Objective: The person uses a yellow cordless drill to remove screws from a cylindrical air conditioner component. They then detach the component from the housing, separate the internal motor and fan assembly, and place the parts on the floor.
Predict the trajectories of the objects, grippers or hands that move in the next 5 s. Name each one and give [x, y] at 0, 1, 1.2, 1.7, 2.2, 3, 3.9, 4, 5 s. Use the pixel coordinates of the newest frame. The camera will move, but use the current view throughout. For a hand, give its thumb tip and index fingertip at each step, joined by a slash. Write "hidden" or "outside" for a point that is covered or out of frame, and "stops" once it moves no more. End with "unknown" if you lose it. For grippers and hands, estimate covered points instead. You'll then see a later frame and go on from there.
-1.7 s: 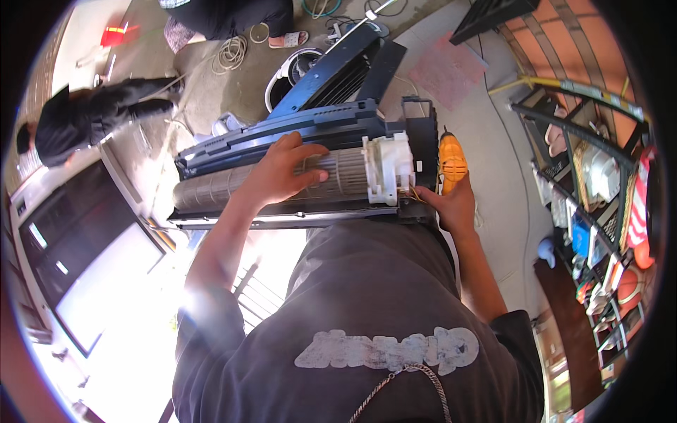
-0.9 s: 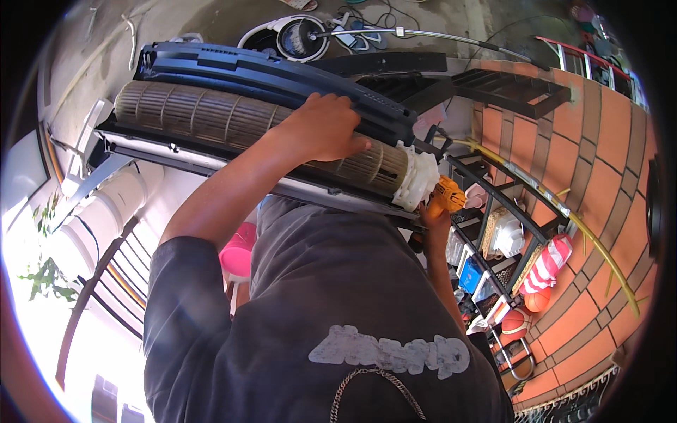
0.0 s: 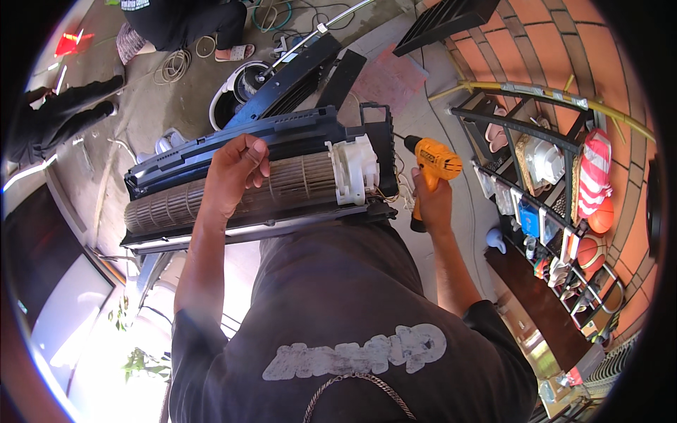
yellow cordless drill: [434, 164] [440, 185] [444, 170] [499, 137] [402, 52] [372, 58] [355, 73] [355, 73] [431, 85]
cylindrical blower fan with white motor: [259, 190] [259, 190] [259, 190] [259, 190] [250, 194] [243, 193] [241, 199] [241, 199] [230, 190]
left hand: [260, 141]/[264, 157] [250, 138]/[267, 140] [248, 143]/[264, 142] [289, 150]/[301, 156] [349, 198]/[352, 191] [345, 203]/[345, 188] [323, 228]/[329, 177] [323, 228]/[329, 177] [292, 201]/[291, 165]
right hand: [413, 171]/[419, 172] [417, 211]/[415, 185] [418, 200]/[416, 174] [479, 167]/[485, 127] [435, 92]/[417, 71] [406, 97]/[391, 80] [397, 111]/[383, 98] [397, 111]/[383, 98] [449, 127]/[435, 99]

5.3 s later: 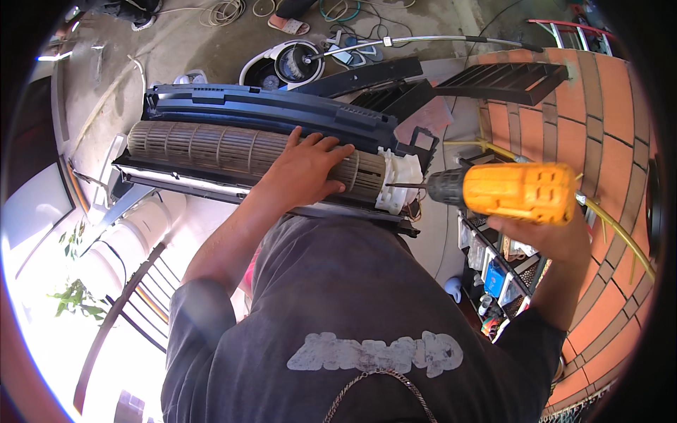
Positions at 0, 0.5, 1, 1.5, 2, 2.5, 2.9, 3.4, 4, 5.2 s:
yellow cordless drill: [506, 190] [468, 210] [546, 202] [442, 182] [447, 182] [459, 186] [442, 180] [419, 178] [475, 218] [473, 86]
dark air conditioner housing: [280, 113] [280, 113] [280, 113] [287, 123] [287, 121] [295, 115] [296, 94] [292, 96] [298, 100] [293, 97]
cylindrical blower fan with white motor: [271, 155] [269, 153] [280, 159] [284, 163] [287, 167] [290, 171] [281, 141] [270, 125] [275, 135] [290, 136]
left hand: [337, 186]/[351, 149] [338, 186]/[354, 151] [310, 123]/[308, 91] [131, 169]/[128, 182] [155, 188]/[157, 173] [140, 191]/[141, 173] [124, 144]/[135, 131] [122, 115]/[132, 120] [188, 112]/[179, 96] [371, 180]/[382, 171]
right hand: [495, 237]/[505, 185] [463, 251]/[486, 197] [512, 211]/[518, 203] [424, 179]/[424, 178] [430, 179]/[427, 171] [437, 182]/[441, 175] [420, 174]/[420, 169] [403, 173]/[398, 172] [460, 220]/[459, 216] [477, 133]/[476, 122]

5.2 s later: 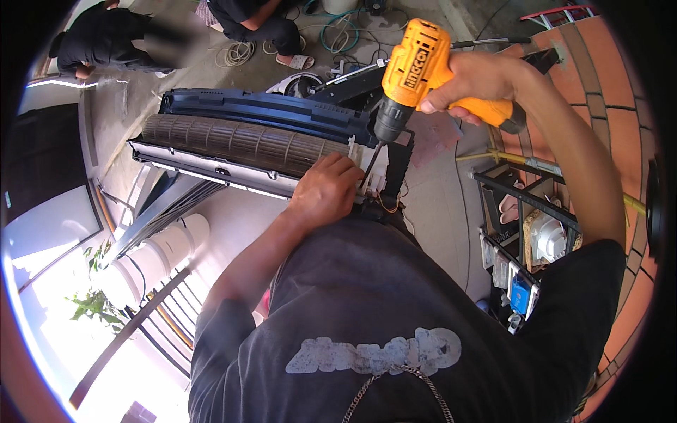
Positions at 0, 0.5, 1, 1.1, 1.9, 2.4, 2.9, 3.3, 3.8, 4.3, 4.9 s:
yellow cordless drill: [417, 72] [414, 62] [458, 80] [467, 87] [534, 209] [462, 245] [471, 244] [475, 247] [478, 253] [482, 246] [474, 232]
dark air conditioner housing: [273, 116] [252, 114] [264, 112] [269, 114] [324, 111] [329, 123] [329, 120] [328, 121] [338, 122] [335, 120] [328, 113]
cylindrical blower fan with white motor: [264, 146] [245, 140] [257, 141] [257, 143] [276, 145] [291, 150] [295, 149] [297, 150] [308, 151] [314, 151] [312, 146]
left hand: [350, 185]/[360, 175] [366, 185]/[360, 176] [363, 189]/[357, 182] [362, 190]/[358, 182] [329, 123]/[335, 138] [357, 187]/[321, 171] [345, 176]/[316, 172] [346, 167]/[317, 166] stops
right hand: [428, 115]/[434, 108] [444, 109]/[442, 103] [460, 132]/[455, 123] [461, 135]/[456, 124] [466, 234]/[468, 219] [409, 254]/[412, 246] [418, 259]/[424, 248] [420, 265]/[426, 247] [426, 267]/[431, 254] [431, 252]/[432, 245] [424, 242]/[425, 235]

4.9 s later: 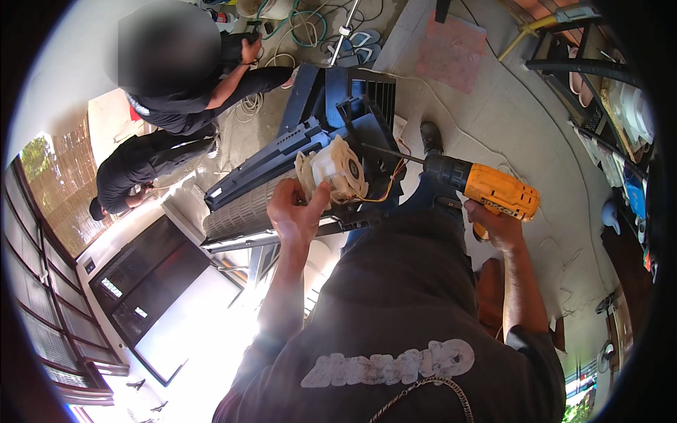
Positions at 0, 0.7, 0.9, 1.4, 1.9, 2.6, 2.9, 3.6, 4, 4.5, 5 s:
yellow cordless drill: [494, 190] [493, 184] [494, 227] [444, 325] [439, 346] [434, 339] [435, 353] stops
dark air conditioner housing: [284, 151] [275, 161] [284, 154] [267, 164] stops
cylindrical blower fan with white motor: [270, 203] [260, 208] [257, 214] [308, 227] [308, 227] [308, 227] [308, 227] [308, 227] [308, 227] [264, 204] [267, 224]
left hand: [323, 186]/[303, 199] [325, 185]/[311, 196] [309, 185]/[301, 190] [254, 164]/[270, 155] [250, 110]/[243, 96] [242, 108]/[237, 108] [262, 131]/[264, 125] [297, 207]/[293, 200] [259, 187]/[268, 159] [271, 120]/[266, 98] [292, 196]/[272, 160]
right hand: [466, 207]/[467, 195] [473, 186]/[476, 186] [478, 206]/[479, 205] [437, 311]/[456, 316] [431, 336]/[433, 343] [429, 330]/[431, 336] [466, 335]/[469, 335] [296, 207]/[285, 201] [317, 216]/[313, 213] [454, 328]/[452, 327] [473, 306]/[474, 303]

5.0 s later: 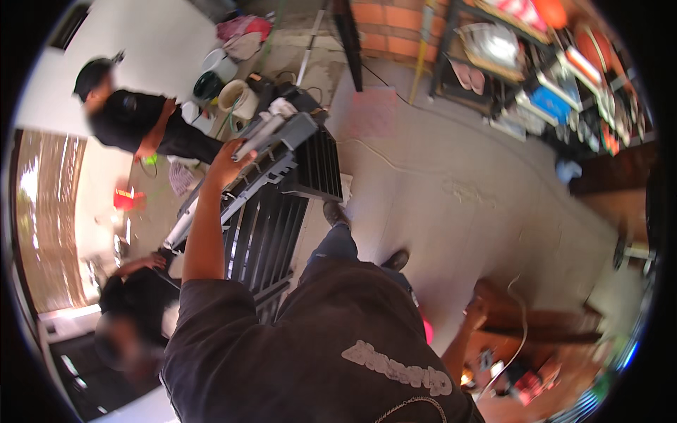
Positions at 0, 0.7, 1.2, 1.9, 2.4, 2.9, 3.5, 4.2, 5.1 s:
cylindrical blower fan with white motor: [235, 161] [240, 183] [230, 181] [227, 180] [238, 179] [251, 165] [258, 160] [243, 93] [190, 79]
left hand: [255, 155]/[243, 139] [263, 173]/[250, 153] [245, 157]/[237, 154] [248, 157]/[235, 151] [255, 157]/[241, 149] [256, 159]/[237, 151] [264, 159]/[255, 142] [252, 105]/[233, 82] [231, 89]/[204, 89]
right hand: [478, 298]/[477, 296] [304, 116]/[311, 102] [298, 117]/[304, 119] [290, 107]/[295, 120] [302, 101]/[306, 119] [307, 89]/[315, 103] [319, 78]/[324, 87] [304, 21]/[312, 14] [181, 32]/[160, 27]

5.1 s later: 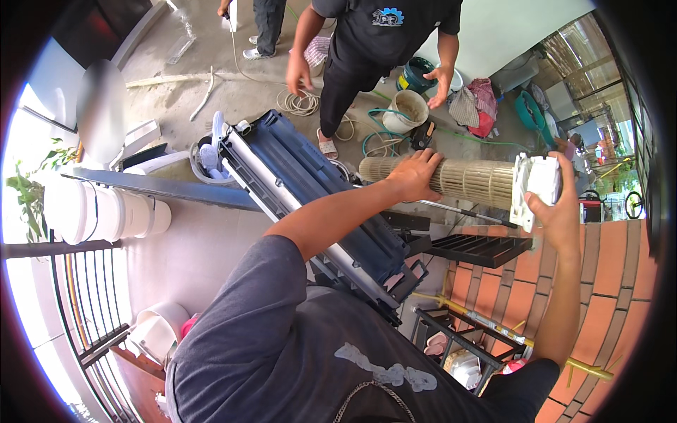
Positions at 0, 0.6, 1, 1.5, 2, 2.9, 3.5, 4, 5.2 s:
cylindrical blower fan with white motor: [465, 182] [541, 227] [513, 253] [407, 276] [296, 321] [269, 382] [215, 411] [189, 421] outside
left hand: [437, 198]/[442, 156] [485, 228]/[513, 180] [472, 256]/[514, 212] [363, 294]/[415, 236] [223, 306]/[258, 267] [228, 354]/[273, 336] [205, 401]/[254, 391] [188, 421]/outside outside
right hand: [532, 197]/[551, 155] [611, 284]/[625, 244] [568, 293]/[560, 270] [530, 320]/[526, 283] [388, 358]/[413, 317] outside/[349, 412] outside [165, 421]/outside outside

